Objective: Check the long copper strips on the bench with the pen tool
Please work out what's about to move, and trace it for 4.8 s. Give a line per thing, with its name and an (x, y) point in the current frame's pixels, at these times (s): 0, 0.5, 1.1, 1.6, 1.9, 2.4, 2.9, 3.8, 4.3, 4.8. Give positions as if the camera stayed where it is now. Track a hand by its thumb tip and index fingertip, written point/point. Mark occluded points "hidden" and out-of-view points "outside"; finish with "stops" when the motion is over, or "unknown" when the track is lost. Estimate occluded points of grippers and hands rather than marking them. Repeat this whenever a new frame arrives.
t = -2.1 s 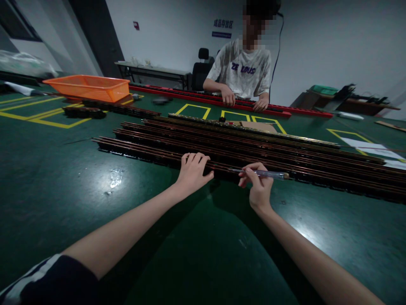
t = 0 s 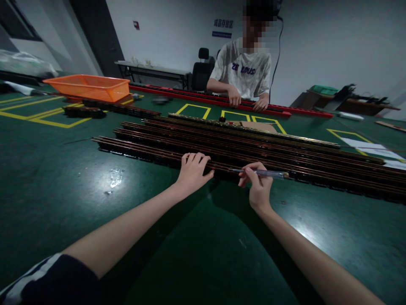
long black rail with copper strips: (163, 157) (163, 157) (160, 156) (156, 155) stops
left hand: (212, 169)/(210, 160) (213, 169)/(209, 160) (208, 168)/(210, 159) (203, 166)/(210, 159) stops

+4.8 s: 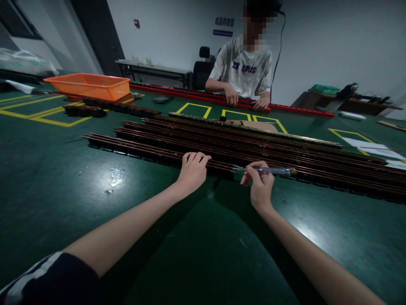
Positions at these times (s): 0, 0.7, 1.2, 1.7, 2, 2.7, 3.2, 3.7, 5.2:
pen tool with translucent purple handle: (269, 170) (269, 170) (269, 170) (269, 170) (269, 170) (275, 175) (241, 177) (235, 178) (240, 175)
long black rail with copper strips: (154, 154) (154, 154) (154, 154) (154, 154) (155, 154) (155, 154) (156, 154) (164, 156) (196, 166)
left hand: (202, 166)/(210, 158) (202, 166)/(210, 158) (202, 166)/(210, 159) (202, 166)/(210, 159) (202, 166)/(210, 159) (202, 166)/(210, 159) (205, 165)/(211, 160) (210, 169)/(216, 163) (209, 169)/(215, 160)
right hand: (247, 166)/(249, 169) (247, 166)/(249, 170) (247, 166)/(249, 169) (247, 166)/(249, 169) (248, 166)/(248, 170) (256, 165)/(255, 167) (233, 173)/(232, 172) (228, 176)/(229, 174) (233, 175)/(236, 172)

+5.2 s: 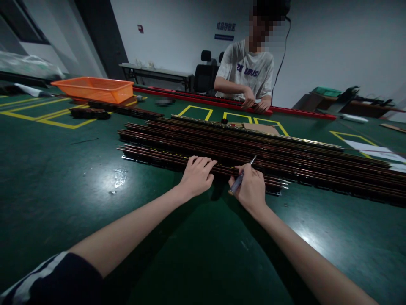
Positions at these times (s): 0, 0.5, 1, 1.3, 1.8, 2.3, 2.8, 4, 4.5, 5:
long black rail with copper strips: (197, 169) (213, 171) (223, 173) (229, 175) (237, 176) (246, 179) (252, 180) (272, 185) (278, 187) (275, 188)
right hand: (234, 178)/(237, 174) (237, 182)/(237, 175) (239, 181)/(237, 174) (237, 182)/(238, 175) (237, 180)/(236, 174) (233, 180)/(235, 175) (234, 178)/(234, 173) (237, 180)/(236, 174) (242, 185)/(238, 176) (237, 181)/(237, 175)

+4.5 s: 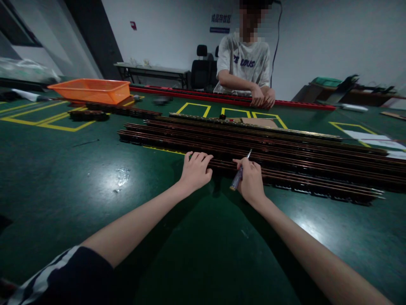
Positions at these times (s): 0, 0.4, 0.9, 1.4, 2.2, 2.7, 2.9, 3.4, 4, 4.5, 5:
pen tool with translucent purple handle: (239, 173) (240, 172) (244, 172) (247, 171) (242, 172) (242, 172) (246, 171) (247, 172) (245, 174) (242, 178) (268, 152)
long black rail with copper strips: (275, 178) (273, 179) (266, 177) (266, 177) (273, 177) (282, 180) (282, 179) (282, 179) (286, 182) (297, 184) (297, 188)
left hand: (208, 166)/(213, 157) (207, 166)/(213, 158) (208, 167)/(213, 157) (207, 167)/(214, 158) (206, 165)/(212, 157) (206, 168)/(215, 158) (207, 167)/(213, 157) (214, 170)/(213, 159) (214, 170)/(210, 160) (208, 172)/(205, 157) (204, 170)/(199, 156)

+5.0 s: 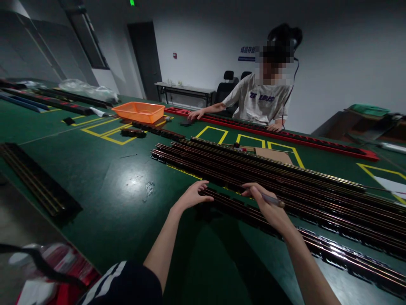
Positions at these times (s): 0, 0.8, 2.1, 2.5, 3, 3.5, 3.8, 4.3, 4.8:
pen tool with translucent purple handle: (265, 197) (236, 186) (223, 179) (226, 179) stops
long black rail with copper strips: (293, 236) (276, 225) (259, 212) (258, 213) (261, 213) (263, 215) stops
left hand: (211, 197)/(209, 183) (205, 182)/(209, 185) (198, 177)/(202, 179) stops
right hand: (249, 187)/(242, 189) (229, 183)/(227, 185) (221, 176)/(218, 179) (225, 176)/(223, 178) stops

